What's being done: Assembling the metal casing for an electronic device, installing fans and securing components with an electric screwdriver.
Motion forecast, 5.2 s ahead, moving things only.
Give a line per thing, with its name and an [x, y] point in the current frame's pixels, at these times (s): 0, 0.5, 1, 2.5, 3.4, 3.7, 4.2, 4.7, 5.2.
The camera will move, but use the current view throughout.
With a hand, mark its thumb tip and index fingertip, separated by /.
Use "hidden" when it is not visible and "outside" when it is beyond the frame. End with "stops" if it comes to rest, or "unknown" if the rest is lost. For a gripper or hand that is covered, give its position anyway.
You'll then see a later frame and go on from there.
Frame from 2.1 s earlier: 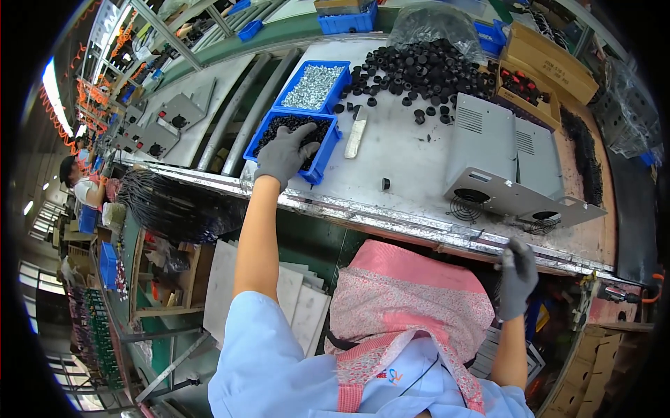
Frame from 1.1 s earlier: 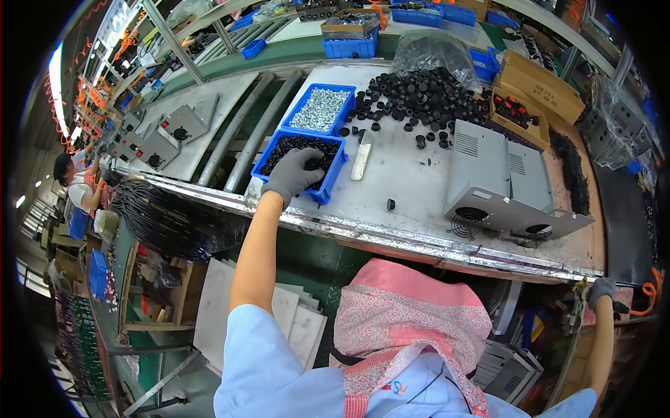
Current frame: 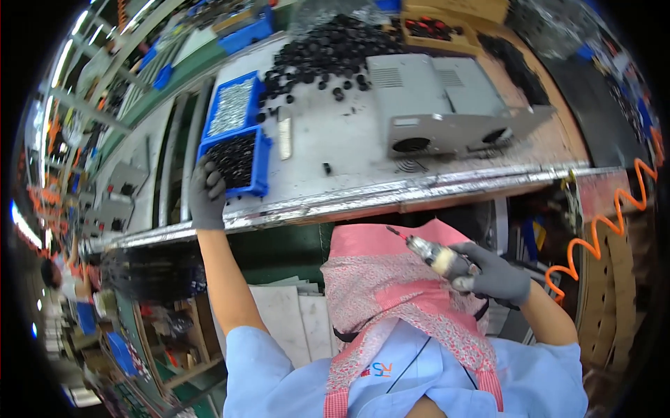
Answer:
pneumatic screwdriver with taped body: [445, 260] [449, 240] [448, 234] [469, 210] [474, 205] [477, 204] [478, 208] [499, 198] [512, 218]
round black wire fan guard: [410, 166] [410, 166] [410, 166] [411, 166] [427, 159] [426, 159] [425, 159] [423, 159] [417, 155]
handful of small black screws: [287, 171] [390, 187] [392, 185] hidden hidden hidden hidden hidden hidden
left hand: [198, 166]/[207, 157] [382, 174]/[389, 160] [382, 179]/[389, 162] [394, 173]/[389, 169] [424, 150]/[430, 142] [435, 144]/[436, 146] [437, 154]/[439, 154] [417, 144]/[421, 132] [396, 121]/[398, 119]
right hand: [456, 284]/[451, 251] [434, 269]/[439, 235] [433, 264]/[436, 232] [459, 239]/[459, 212] [471, 234]/[474, 207] [478, 240]/[487, 206] [478, 244]/[491, 206] [488, 213]/[479, 189] [483, 215]/[474, 192]

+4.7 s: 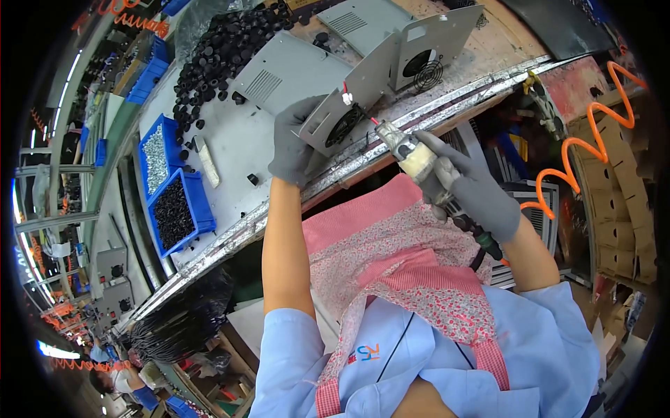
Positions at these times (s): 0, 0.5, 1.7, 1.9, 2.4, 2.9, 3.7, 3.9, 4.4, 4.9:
pneumatic screwdriver with taped body: [420, 164] [416, 165] [386, 219] [390, 223] [402, 211] [404, 203] [391, 199] [404, 205] [392, 215] [390, 219]
left hand: [329, 115]/[331, 99] [297, 101]/[303, 95] [296, 171]/[315, 169] [295, 177]/[315, 171] [339, 151]/[320, 122] [349, 154]/[332, 122] [339, 155]/[325, 143] [309, 155]/[311, 145] [294, 180]/[310, 165] [307, 176]/[322, 168]
right hand: [436, 164]/[419, 136] [431, 167]/[414, 141] [400, 238]/[385, 193] [405, 236]/[386, 199] [415, 230]/[399, 183] [416, 219]/[401, 177] [419, 193]/[385, 175] [419, 217]/[401, 177] [406, 231]/[391, 190] [404, 235]/[389, 194]

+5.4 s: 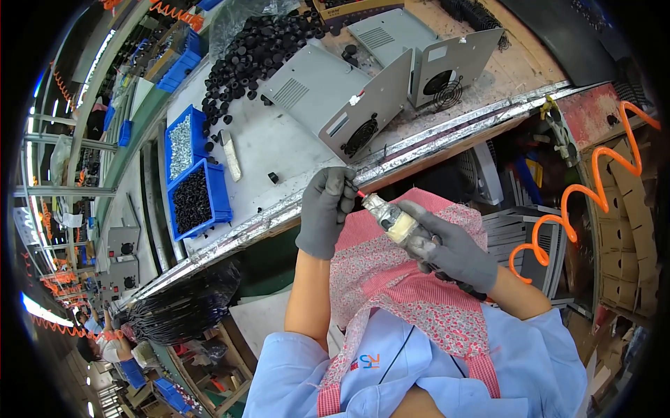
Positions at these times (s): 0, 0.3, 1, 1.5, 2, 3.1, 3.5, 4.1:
pneumatic screwdriver with taped body: [402, 227] [407, 217] [400, 205] [403, 219] [396, 228] [428, 185] [427, 177] [431, 175]
left hand: [337, 171]/[350, 176] [321, 167]/[336, 169] [322, 148]/[339, 158] [320, 177]/[330, 161] [321, 171]/[330, 167] [362, 153]/[348, 140] [364, 157]/[354, 145] [364, 154]/[353, 144]
right hand: [413, 243]/[403, 204] [417, 232]/[410, 196] [408, 215]/[401, 181] [411, 237]/[405, 199] [404, 246]/[396, 206] [438, 195]/[430, 164] [437, 181]/[428, 160] [441, 185]/[433, 152]

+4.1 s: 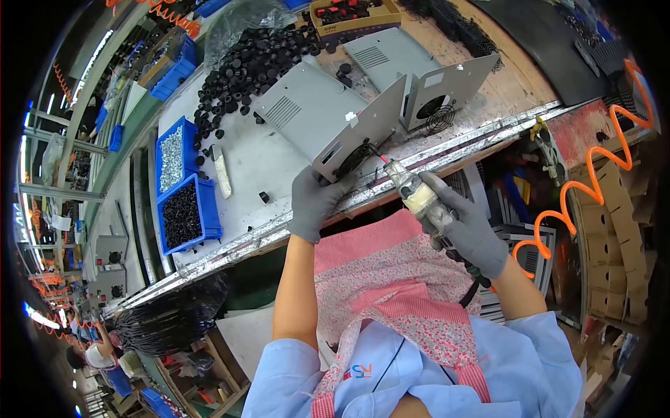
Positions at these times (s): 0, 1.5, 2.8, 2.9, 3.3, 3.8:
pneumatic screwdriver with taped body: [421, 200] [414, 233] [428, 230] [429, 230] [444, 224] [440, 220]
gray vented metal casing: [330, 117] [294, 110] stops
round black wire fan guard: [354, 159] [282, 148] stops
handful of small black screws: hidden [347, 194] [377, 177] [379, 176] hidden hidden
left hand: [354, 177]/[343, 166] [332, 180]/[349, 168] [365, 152]/[384, 173] [372, 153]/[386, 173] [396, 155]/[406, 166] [398, 147]/[405, 159]
right hand: [431, 210]/[423, 176] [423, 250]/[416, 208] [437, 246]/[431, 206] [440, 246]/[432, 208] [454, 240]/[446, 204] [447, 230]/[440, 198]

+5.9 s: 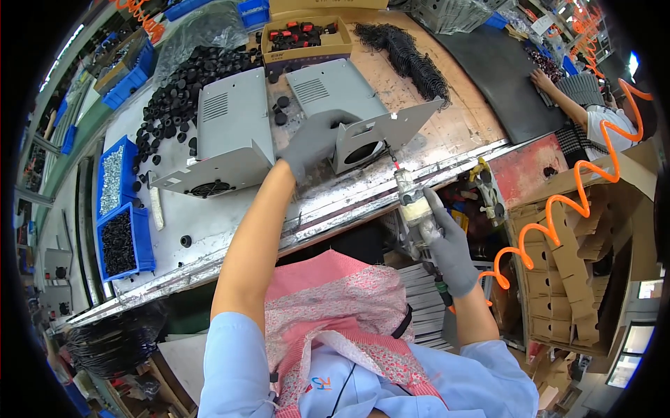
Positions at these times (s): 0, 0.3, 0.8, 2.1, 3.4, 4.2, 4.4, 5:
pneumatic screwdriver with taped body: [417, 212] [421, 212] [425, 208] [428, 202] [383, 255] [375, 259] [374, 258] [397, 253]
left hand: [351, 122]/[352, 116] [361, 132]/[365, 129] [369, 138]/[372, 134] [362, 138]/[372, 132] [305, 186]/[317, 174] [316, 188]/[329, 184] [317, 188]/[328, 187] [352, 165]/[341, 136]
right hand: [421, 225]/[427, 191] [424, 225]/[429, 191] [429, 219]/[436, 188] [444, 208]/[433, 183] [395, 266]/[388, 233] [383, 276]/[380, 238] [385, 274]/[378, 237] [407, 271]/[403, 230]

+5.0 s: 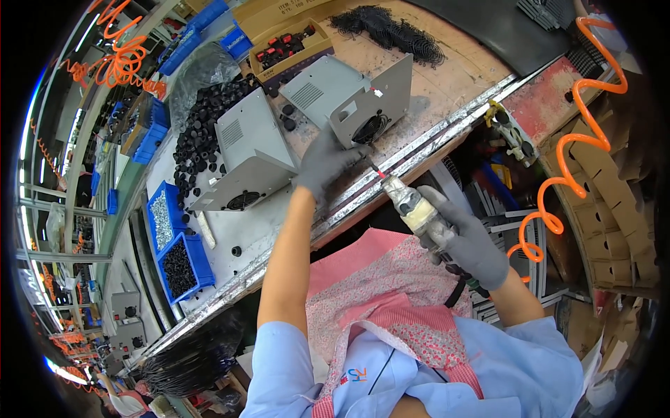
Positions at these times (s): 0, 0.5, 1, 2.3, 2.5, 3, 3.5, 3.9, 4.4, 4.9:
pneumatic screwdriver with taped body: [421, 216] [423, 221] [404, 213] [397, 233] [395, 234] [394, 237] [393, 240] [394, 239] [394, 236] [400, 219]
gray vented metal casing: [348, 99] [351, 108] stops
round black wire fan guard: [372, 129] [364, 146] stops
left hand: [363, 146]/[348, 123] [368, 167]/[360, 143] [360, 171]/[353, 145] [317, 183]/[336, 175] [326, 190]/[342, 178] [330, 188]/[341, 177] [326, 176]/[345, 193] [336, 177]/[348, 188] [338, 180]/[353, 186] [324, 153]/[337, 163]
right hand: [433, 231]/[423, 193] [434, 237]/[424, 201] [418, 227]/[406, 194] [409, 247]/[401, 214] [406, 249]/[399, 213] [403, 251]/[398, 214] [401, 254]/[396, 220] [403, 253]/[397, 216] [408, 246]/[397, 217] [408, 227]/[405, 201]

